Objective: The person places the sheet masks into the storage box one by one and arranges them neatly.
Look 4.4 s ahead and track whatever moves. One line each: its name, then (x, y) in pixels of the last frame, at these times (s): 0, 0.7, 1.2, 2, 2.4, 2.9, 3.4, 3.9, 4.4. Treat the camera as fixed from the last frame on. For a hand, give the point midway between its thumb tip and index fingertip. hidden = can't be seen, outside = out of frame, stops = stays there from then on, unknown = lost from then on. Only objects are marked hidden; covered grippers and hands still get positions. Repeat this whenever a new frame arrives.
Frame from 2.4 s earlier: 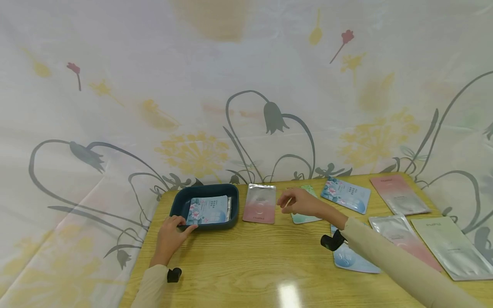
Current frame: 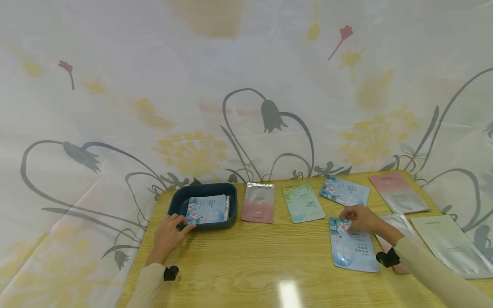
blue floral sheet mask: (353, 245) (344, 246) (343, 249) (323, 237) (315, 229) (298, 221) (284, 215) (272, 210) (255, 205)
right hand: (344, 225) (347, 229) (351, 231) (335, 219) (327, 214) (312, 209) (298, 205) (285, 201) (271, 196)

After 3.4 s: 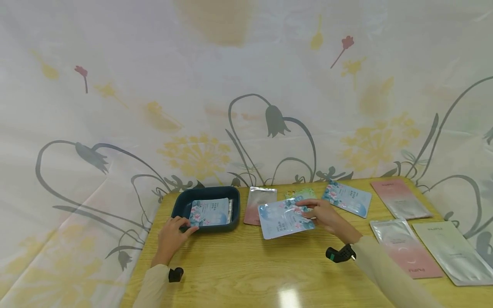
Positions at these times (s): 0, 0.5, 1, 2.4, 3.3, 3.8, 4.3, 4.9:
blue floral sheet mask: (287, 217) (275, 213) (258, 208) (214, 204) (209, 211) stops
right hand: (300, 208) (287, 204) (273, 199) (230, 196) (225, 210) (227, 209) (237, 210) (263, 210)

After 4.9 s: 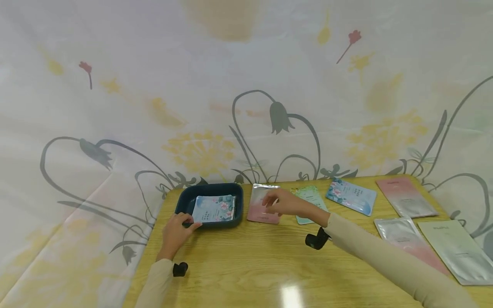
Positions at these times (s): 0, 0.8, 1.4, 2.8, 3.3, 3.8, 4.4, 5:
pink and silver sheet mask: (409, 244) (409, 244) (409, 244) (409, 244) (409, 244) (407, 245) (405, 246) (391, 248)
right hand: (266, 208) (308, 216) (341, 221) (415, 260) (431, 266) unknown

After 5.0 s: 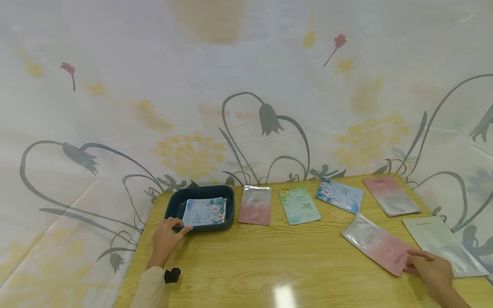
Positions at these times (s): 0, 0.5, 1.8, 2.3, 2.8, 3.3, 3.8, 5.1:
pink and silver sheet mask: (377, 245) (369, 238) (363, 231) (339, 216) (314, 209) (292, 203) (271, 198) (233, 199)
right hand: (407, 253) (392, 247) (389, 234) (362, 215) (336, 203) (316, 197) (296, 193) (257, 194)

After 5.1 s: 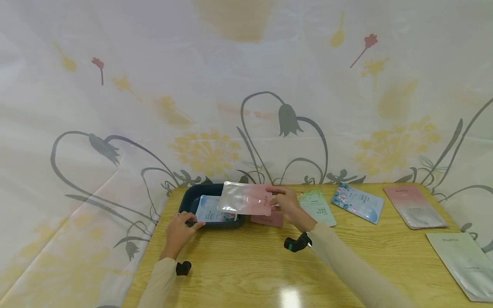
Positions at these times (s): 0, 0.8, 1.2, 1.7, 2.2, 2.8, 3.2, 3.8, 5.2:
pink and silver sheet mask: (246, 198) (225, 201) (220, 205) (218, 207) stops
right hand: (270, 195) (247, 195) (236, 196) (236, 204) (234, 200) (254, 197) (268, 198) (292, 203) (347, 216)

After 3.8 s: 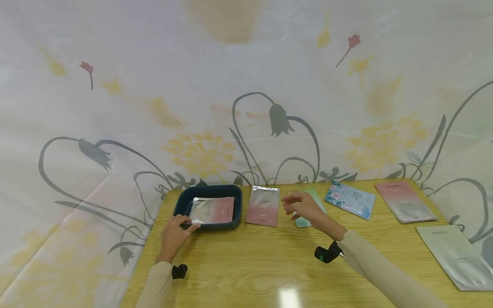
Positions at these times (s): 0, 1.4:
right hand: (285, 202) (339, 213)

